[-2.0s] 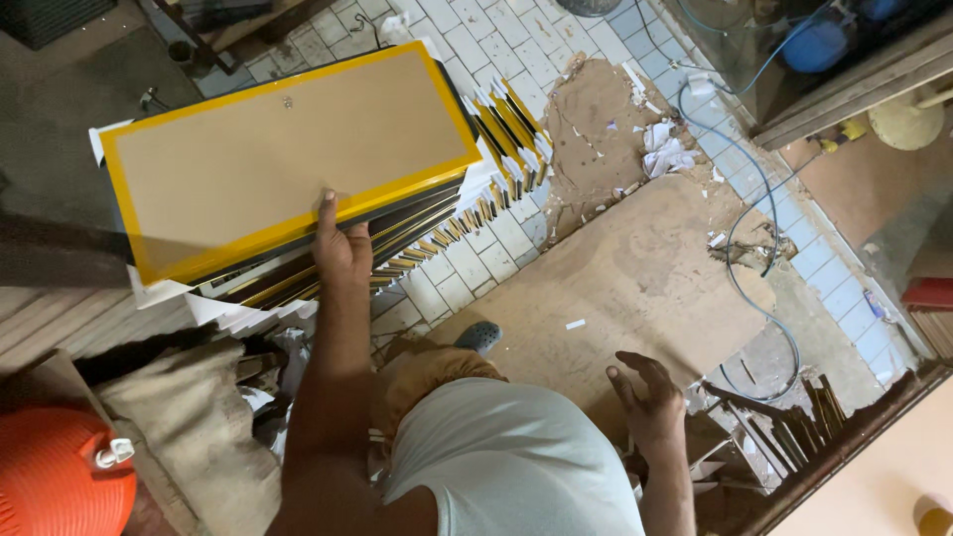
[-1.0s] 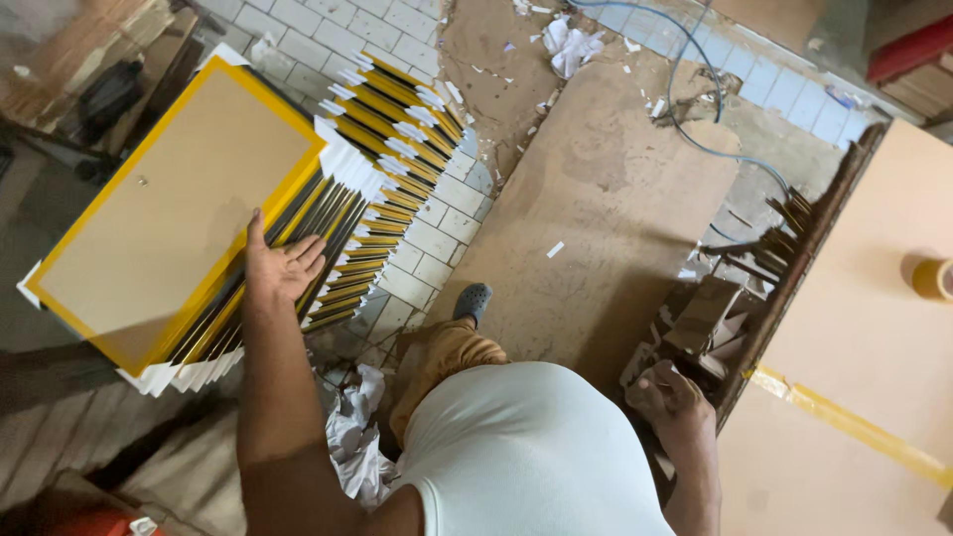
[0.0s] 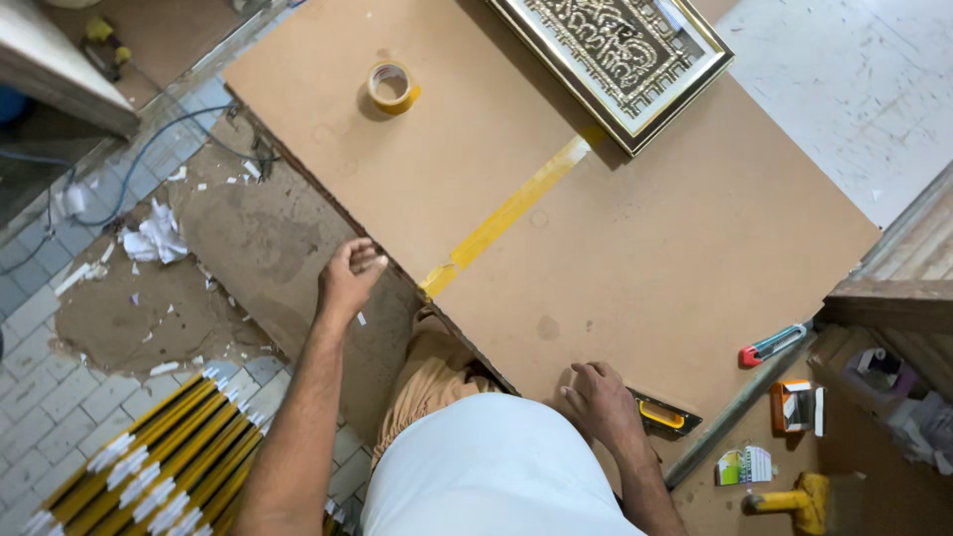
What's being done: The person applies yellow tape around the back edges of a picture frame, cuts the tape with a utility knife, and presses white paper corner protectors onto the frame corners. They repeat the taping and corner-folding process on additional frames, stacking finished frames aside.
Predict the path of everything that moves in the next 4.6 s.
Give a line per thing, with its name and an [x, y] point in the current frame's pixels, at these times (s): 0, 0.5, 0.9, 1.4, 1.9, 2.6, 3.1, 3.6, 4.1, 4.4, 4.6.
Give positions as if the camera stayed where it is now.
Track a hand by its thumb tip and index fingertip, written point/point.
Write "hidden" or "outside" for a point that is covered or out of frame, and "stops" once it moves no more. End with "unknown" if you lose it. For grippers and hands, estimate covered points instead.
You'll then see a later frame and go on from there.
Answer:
roll of yellow tape: [392, 88] [398, 114] [406, 169] [463, 227] [555, 360] [559, 442] [534, 444] [572, 437] [526, 403] [500, 396] [477, 392]
black and gold calligraphy picture frame: [610, 39] [610, 39] [591, 47] [583, 135] [586, 259] [586, 259] [586, 259] [586, 259] [542, 215] [550, 213] [552, 193]
left hand: [389, 251]/[372, 232] [418, 115]/[424, 65] [431, 156]/[430, 135] [474, 223]/[465, 197] [588, 418]/[589, 414] outside [594, 523]/outside [625, 483]/[622, 447] [559, 407]/[555, 399] [521, 400]/[517, 391] [490, 392]/[489, 385]
right hand: [566, 391]/[577, 368] [559, 282]/[583, 273] [658, 133]/[674, 148] [578, 283]/[579, 297] [629, 410]/[635, 384] outside/[661, 515] [623, 511]/[633, 506] [639, 474]/[658, 471] [623, 304]/[628, 297] [633, 294]/[627, 282] [623, 301]/[632, 281]

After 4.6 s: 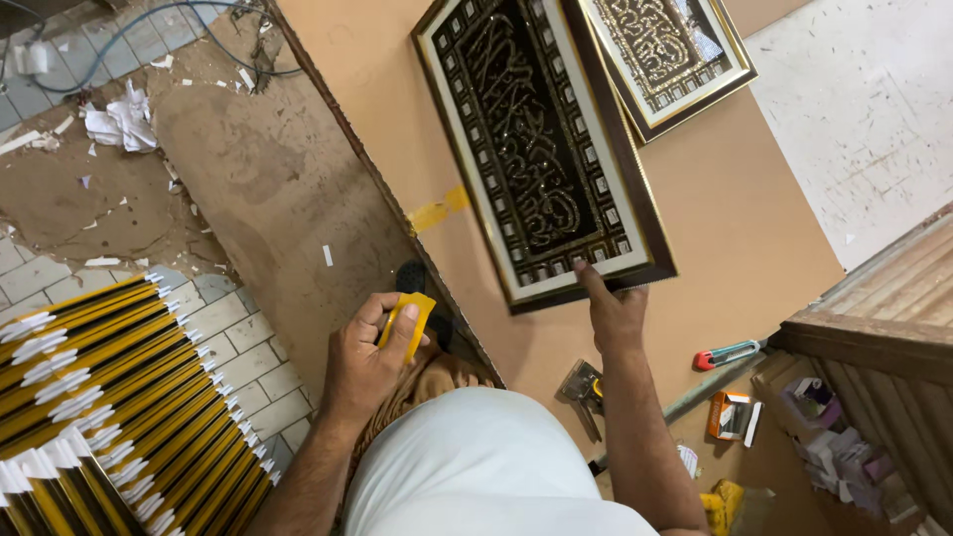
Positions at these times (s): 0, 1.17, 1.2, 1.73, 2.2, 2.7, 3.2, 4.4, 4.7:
roll of yellow tape: [405, 326] [432, 305] [434, 308] [416, 332] [427, 322] [424, 329] [428, 325] [439, 330] [444, 326]
black and gold calligraphy picture frame: [533, 134] [431, 152] stops
teal and red utility knife: [728, 354] [728, 354] [728, 354] [728, 354] [728, 354] [728, 354] [728, 354] [726, 334] [641, 324]
left hand: [412, 308]/[415, 306] [450, 297]/[444, 294] [452, 299]/[447, 295] [439, 330]/[433, 322] [445, 306]/[436, 309] [441, 305]/[436, 311] [445, 300]/[439, 308] [453, 307]/[450, 314] [462, 302]/[453, 311]
right hand: [578, 260]/[592, 243] [449, 296]/[453, 279] [452, 295]/[458, 283] [552, 249]/[563, 250] [551, 233]/[560, 232] [555, 236]/[565, 235] [557, 233]/[573, 224] [698, 324]/[732, 324] [633, 308]/[665, 301]

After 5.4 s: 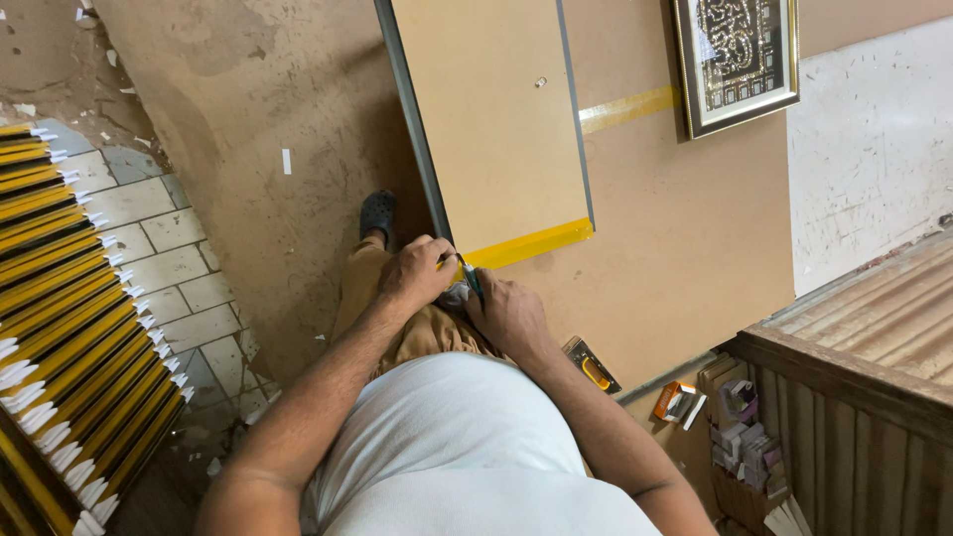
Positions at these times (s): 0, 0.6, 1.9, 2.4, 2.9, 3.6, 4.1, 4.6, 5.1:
roll of yellow tape: [444, 272] [435, 273] [478, 233] [494, 234] [569, 269] [584, 279] [516, 157] outside outside
black and gold calligraphy picture frame: [488, 95] [488, 95] [488, 95] [534, 90] [574, 123] [597, 127] stops
teal and red utility knife: [472, 281] [535, 230] [642, 199] stops
left hand: [460, 250]/[456, 248] [456, 271]/[443, 255] [491, 266]/[507, 242] [506, 263]/[522, 240] [577, 298]/[602, 274] [594, 293]/[613, 278] [512, 179]/[542, 162] [418, 7]/[423, 18] [435, 8]/[424, 1]
right hand: [471, 295]/[481, 279] [516, 231]/[532, 208] [572, 243]/[560, 220] [647, 219]/[638, 196] [610, 305]/[615, 276] [588, 289]/[599, 275] [547, 255]/[547, 255] [592, 305]/[589, 309] [597, 297]/[597, 305]

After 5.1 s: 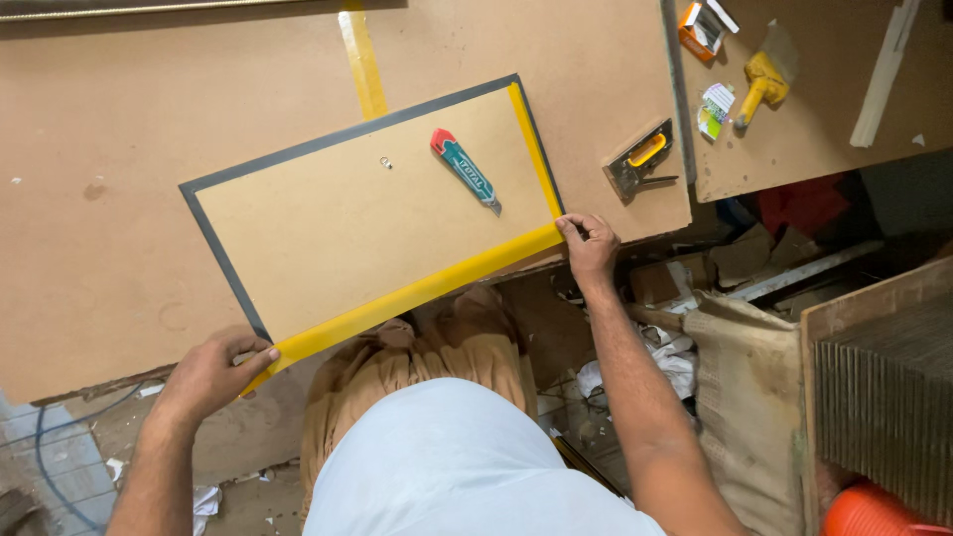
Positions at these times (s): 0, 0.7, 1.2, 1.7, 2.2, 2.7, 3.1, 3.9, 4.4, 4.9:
roll of yellow tape: [256, 372] [256, 361] [261, 359] [290, 349] [293, 341] [292, 337] [302, 335] [289, 338] [252, 370] [233, 338]
teal and red utility knife: [465, 168] [465, 168] [465, 168] [465, 168] [465, 168] [393, 206] [333, 334] [328, 366] [302, 222] [306, 207]
left hand: [277, 352]/[266, 351] [272, 346]/[263, 350] [279, 341]/[267, 342] [298, 332]/[292, 332] [311, 327]/[299, 334] [304, 327]/[297, 322] [303, 328]/[302, 325] [294, 335]/[295, 321] [267, 368]/[256, 347] [305, 342]/[245, 322]
right hand: [555, 212]/[562, 209] [547, 209]/[556, 208] [461, 269]/[492, 216] [368, 346]/[360, 287] [473, 159]/[516, 120] [376, 224]/[390, 175] [339, 357]/[304, 311] [335, 390]/[311, 349] [318, 253]/[281, 232] [298, 352]/[262, 339]

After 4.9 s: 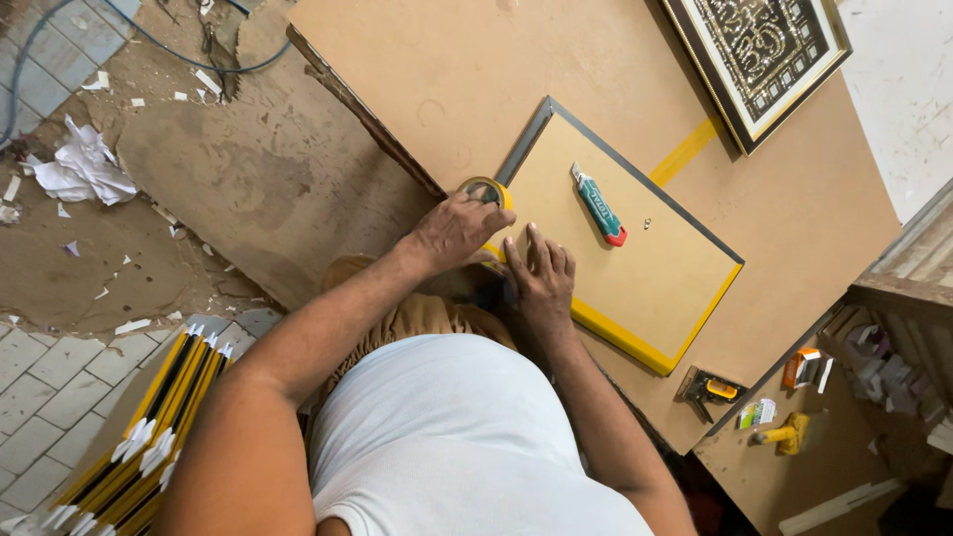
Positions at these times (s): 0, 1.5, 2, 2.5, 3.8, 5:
roll of yellow tape: [485, 201] [476, 213] [468, 200] [497, 199] [543, 250] [478, 247]
left hand: [503, 256]/[517, 209] [501, 222]/[513, 215] [484, 220]/[511, 197] [507, 227]/[531, 186] [558, 253]/[549, 224] [492, 232]/[483, 235]
right hand: [496, 256]/[502, 226] [528, 268]/[528, 251] [533, 264]/[541, 251] [671, 339]/[679, 327] [563, 240]/[569, 238] [569, 86]/[579, 94]

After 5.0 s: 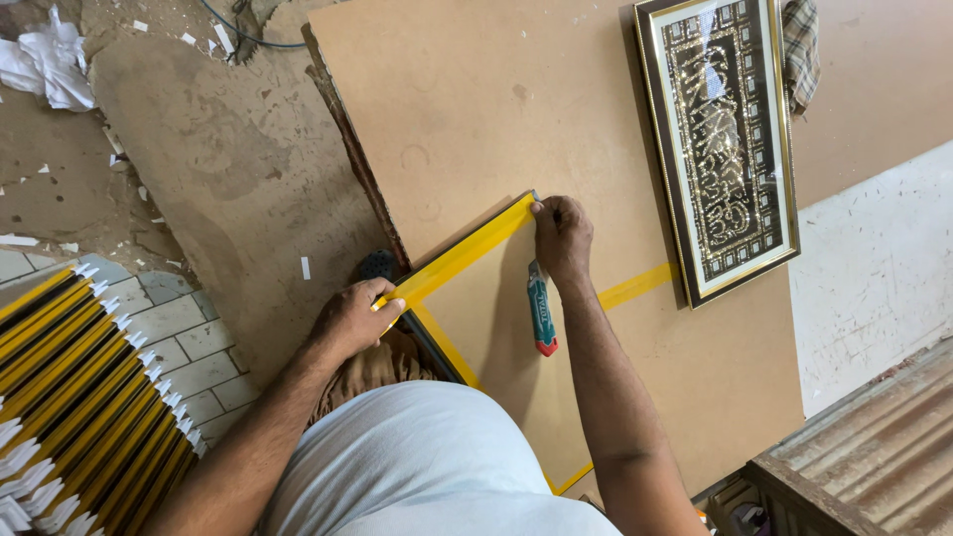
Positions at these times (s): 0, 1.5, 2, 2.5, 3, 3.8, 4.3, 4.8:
roll of yellow tape: [384, 308] [390, 301] [386, 307] [383, 303] [374, 288] [353, 252] [339, 255] [342, 259]
teal and red utility knife: [541, 310] [488, 317] [424, 336] [416, 337] [427, 335] [484, 322] [484, 322] hidden
left hand: [404, 298]/[396, 297] [408, 289]/[392, 286] [409, 292]/[395, 293] [404, 294]/[399, 295] [394, 281]/[384, 275] [402, 262]/[375, 235] [392, 255]/[361, 230] [382, 264]/[350, 240]
right hand: [529, 186]/[537, 197] [481, 327]/[493, 305] [426, 345]/[429, 319] [423, 349]/[425, 325] [436, 340]/[444, 324] [396, 264]/[371, 240] [452, 179]/[445, 170] [405, 242]/[409, 232]

